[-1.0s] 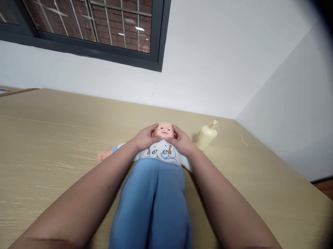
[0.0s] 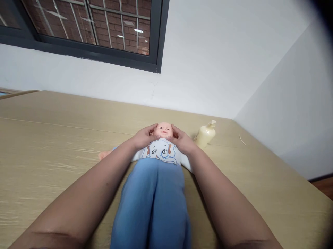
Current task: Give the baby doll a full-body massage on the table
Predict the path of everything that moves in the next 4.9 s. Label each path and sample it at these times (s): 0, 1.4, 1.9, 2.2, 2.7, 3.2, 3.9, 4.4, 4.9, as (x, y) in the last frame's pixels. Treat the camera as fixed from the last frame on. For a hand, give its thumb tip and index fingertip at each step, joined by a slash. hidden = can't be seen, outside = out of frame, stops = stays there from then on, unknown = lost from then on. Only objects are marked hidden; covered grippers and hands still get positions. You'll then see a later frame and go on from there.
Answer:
left hand: (164, 136)/(164, 127) (161, 132)/(163, 127) (165, 137)/(165, 127) (161, 133)/(162, 126) (165, 137)/(161, 126) (160, 132)/(160, 127) (159, 124)/(156, 123) (202, 120)/(203, 124) (200, 113)/(205, 119)

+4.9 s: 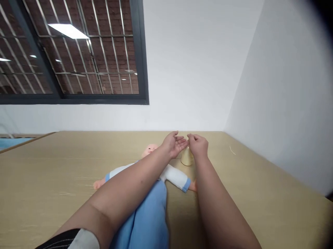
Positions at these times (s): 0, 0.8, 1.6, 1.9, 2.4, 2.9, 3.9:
left hand: (176, 133)/(182, 136) (135, 137)/(144, 139) (133, 138)/(144, 140) (126, 136)/(138, 137) (133, 138)/(145, 140) (129, 137)/(143, 138) (132, 139)/(146, 141)
right hand: (190, 134)/(189, 142) (129, 163)/(133, 147) (128, 169)/(134, 148) (120, 176)/(125, 151) (127, 169)/(134, 147) (119, 178)/(127, 153) (122, 171)/(131, 149)

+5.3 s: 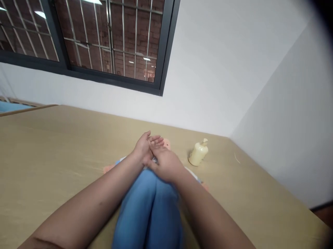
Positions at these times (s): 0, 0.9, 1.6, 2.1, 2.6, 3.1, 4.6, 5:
baby doll in white top and blue pants: (155, 183) (153, 183) (156, 176) (156, 184) (155, 181) (151, 183) (155, 182) (151, 173)
left hand: (150, 132)/(159, 136) (153, 155)/(156, 154) (165, 218)/(176, 214) (159, 173)/(168, 163) (153, 155)/(157, 154) stops
right hand: (145, 159)/(149, 145) (156, 190)/(151, 168) (173, 160)/(167, 163) (172, 161)/(167, 158) (170, 165)/(166, 160) (151, 200)/(147, 175) (173, 161)/(168, 157) (153, 203)/(146, 188)

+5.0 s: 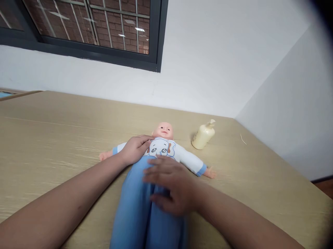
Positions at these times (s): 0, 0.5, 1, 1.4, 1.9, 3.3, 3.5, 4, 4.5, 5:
baby doll in white top and blue pants: (151, 160) (157, 169) (163, 171) (159, 166) (156, 169) stops
left hand: (152, 141)/(156, 141) (152, 142)/(157, 141) (161, 175)/(172, 168) (162, 172)/(173, 155) (156, 144)/(159, 139) (144, 151)/(149, 142) (148, 150)/(150, 142) (148, 150)/(146, 143) stops
right hand: (154, 195)/(145, 178) (163, 166)/(157, 150) (175, 146)/(170, 148) (174, 146)/(170, 143) (172, 149)/(168, 144) (177, 147)/(181, 153) (175, 148)/(182, 155) (171, 148)/(181, 154) (178, 152)/(181, 154) (179, 150)/(184, 153)

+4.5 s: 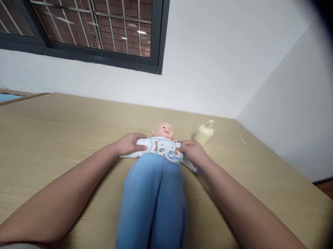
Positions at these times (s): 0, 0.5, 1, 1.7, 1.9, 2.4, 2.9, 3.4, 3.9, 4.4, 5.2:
left hand: (148, 149)/(148, 142) (148, 147)/(149, 141) (148, 144)/(149, 142) (126, 154)/(127, 145) (125, 154)/(125, 145) (140, 151)/(139, 142) (191, 132)/(187, 131) (199, 111)/(204, 120) (171, 117)/(183, 124) (156, 123)/(170, 127) (161, 128)/(178, 132)
right hand: (178, 151)/(182, 152) (179, 148)/(184, 152) (183, 151)/(178, 147) (198, 172)/(196, 163) (200, 172)/(198, 165) (204, 148)/(202, 146) (207, 136)/(211, 123) (208, 132)/(205, 121) (179, 148)/(180, 129) (155, 193)/(158, 151) (152, 204)/(159, 149)

